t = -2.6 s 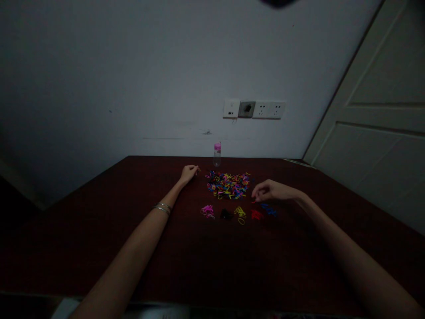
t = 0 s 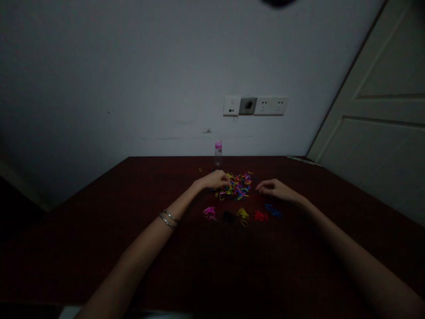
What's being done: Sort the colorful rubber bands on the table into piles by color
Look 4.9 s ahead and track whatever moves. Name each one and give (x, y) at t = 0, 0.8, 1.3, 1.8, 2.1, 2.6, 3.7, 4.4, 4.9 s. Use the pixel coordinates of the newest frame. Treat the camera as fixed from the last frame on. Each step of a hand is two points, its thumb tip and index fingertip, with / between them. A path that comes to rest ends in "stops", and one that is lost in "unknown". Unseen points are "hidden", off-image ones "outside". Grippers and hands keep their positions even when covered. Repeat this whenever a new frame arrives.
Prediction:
yellow rubber band: (230, 187) (243, 214) hidden hidden hidden hidden hidden hidden hidden
yellow rubber band: hidden hidden (247, 195) (248, 191) (251, 191) (244, 209) hidden hidden hidden
yellow rubber band: (222, 197) (222, 197) (222, 197) (222, 197) (222, 197) (222, 197) (222, 198) (227, 194) (241, 210)
left hand: (229, 185)/(228, 188) (242, 213)/(243, 216) (230, 182)/(226, 188) (214, 173)/(214, 179) (213, 174)/(214, 180) (214, 174)/(214, 180) (220, 200)/(221, 199) (225, 197)/(226, 195) (239, 216)/(242, 210)
right hand: (260, 192)/(257, 191) (257, 192)/(253, 192) (251, 196)/(247, 196) (252, 194)/(248, 193) (256, 190)/(253, 190) (248, 207)/(242, 208) (255, 195)/(252, 198) (255, 195)/(252, 198) (253, 195)/(249, 194)

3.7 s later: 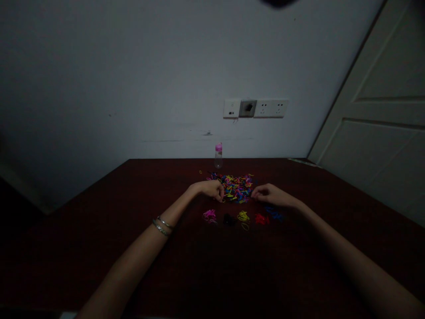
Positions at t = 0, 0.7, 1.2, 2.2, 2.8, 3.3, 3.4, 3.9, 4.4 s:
yellow rubber band: (223, 200) (228, 196) (242, 213) hidden hidden hidden hidden hidden hidden
pink rubber band: hidden hidden hidden hidden (250, 191) (250, 186) (248, 186) (243, 189) (238, 190)
left hand: (221, 203)/(222, 202) (226, 199)/(227, 198) (241, 219)/(244, 213) (209, 173)/(206, 181) (210, 174)/(207, 180) (211, 173)/(210, 178) (214, 174)/(213, 177) (245, 194)/(244, 195) (238, 191)/(237, 194)
right hand: (256, 198)/(253, 200) (256, 198)/(253, 200) (254, 197)/(250, 196) (248, 198)/(249, 199) (250, 191)/(252, 193) (251, 186)/(252, 187) (250, 187)/(251, 187) (244, 189)/(244, 189) (249, 185)/(248, 185)

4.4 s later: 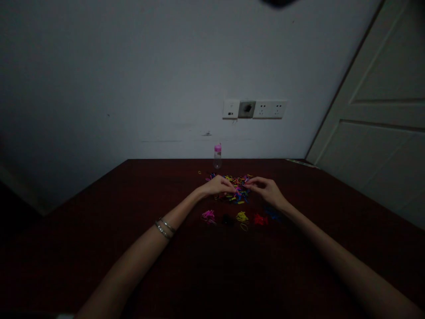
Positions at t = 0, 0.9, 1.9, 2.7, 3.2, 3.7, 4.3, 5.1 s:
blue rubber band: hidden hidden hidden hidden hidden (246, 199) (247, 199) (259, 195)
left hand: (237, 192)/(235, 195) (212, 188)/(210, 190) (200, 173)/(201, 177) (239, 204)/(240, 203) (240, 204)/(242, 206) (234, 187)/(230, 194) (200, 174)/(201, 179) (201, 176)/(202, 182)
right hand: (247, 186)/(246, 186) (241, 192)/(240, 191) (240, 190)/(235, 188) (263, 188)/(259, 187) (263, 189)/(258, 188) (255, 199)/(254, 200) (249, 202)/(248, 202) (263, 197)/(263, 199)

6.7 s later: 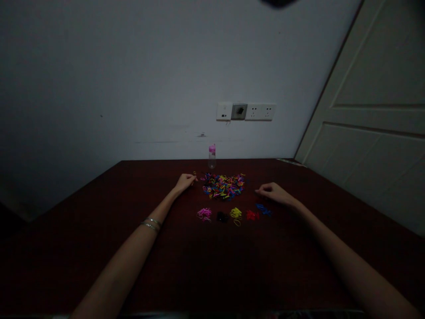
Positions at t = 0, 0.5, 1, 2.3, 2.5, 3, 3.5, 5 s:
yellow rubber band: hidden hidden (226, 196) (227, 196) (227, 196) (227, 188) (225, 186) (233, 185)
left hand: (197, 176)/(198, 182) (197, 177)/(198, 182) (209, 180)/(209, 182) (225, 196)/(228, 198) (225, 195)/(227, 197) (228, 187)/(227, 188) (227, 189)/(222, 189) (237, 185)/(230, 187)
right hand: (256, 192)/(262, 197) (255, 192)/(260, 197) (255, 192)/(260, 197) (254, 192)/(258, 197) (254, 192)/(258, 197) (255, 192)/(259, 197) (255, 193)/(259, 198) (235, 192)/(233, 185)

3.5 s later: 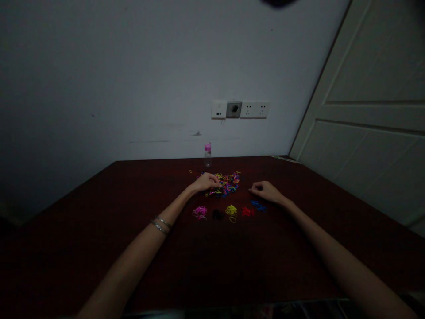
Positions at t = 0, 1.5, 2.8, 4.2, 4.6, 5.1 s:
yellow rubber band: (220, 184) (229, 183) (232, 205) hidden hidden hidden
black rubber band: hidden (230, 184) (235, 184) (215, 208) (216, 213) hidden
left hand: (222, 187)/(218, 187) (232, 183)/(226, 185) (234, 201)/(229, 203) (198, 171)/(200, 178) (201, 176)/(202, 179) (201, 186)/(200, 187)
right hand: (250, 190)/(254, 195) (230, 190)/(228, 183) (239, 185)/(238, 184) (220, 208)/(215, 208) (218, 213)/(213, 210) (236, 190)/(232, 189)

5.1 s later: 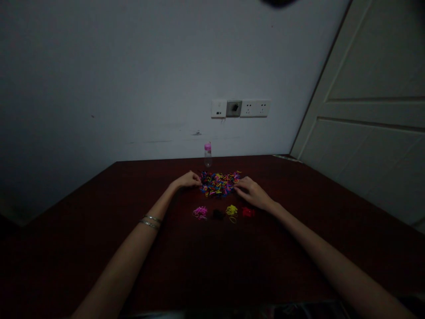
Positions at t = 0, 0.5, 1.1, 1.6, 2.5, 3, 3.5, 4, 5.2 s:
pink rubber band: hidden (201, 188) (200, 186) (200, 185) (204, 191) (202, 206) hidden hidden hidden
left hand: (201, 185)/(200, 187) (202, 188)/(199, 188) (200, 184)/(200, 185) (199, 182)/(201, 183) (204, 190)/(208, 190) (200, 206)/(205, 204) (206, 183)/(200, 189) (194, 172)/(195, 179) (195, 174)/(195, 181)
right hand: (236, 190)/(233, 189) (242, 186)/(239, 186) (243, 186)/(240, 186) (244, 186)/(240, 187) (242, 188)/(240, 188) (241, 189)/(239, 190) (241, 189)/(237, 187) (245, 187)/(242, 185) (240, 191)/(240, 192)

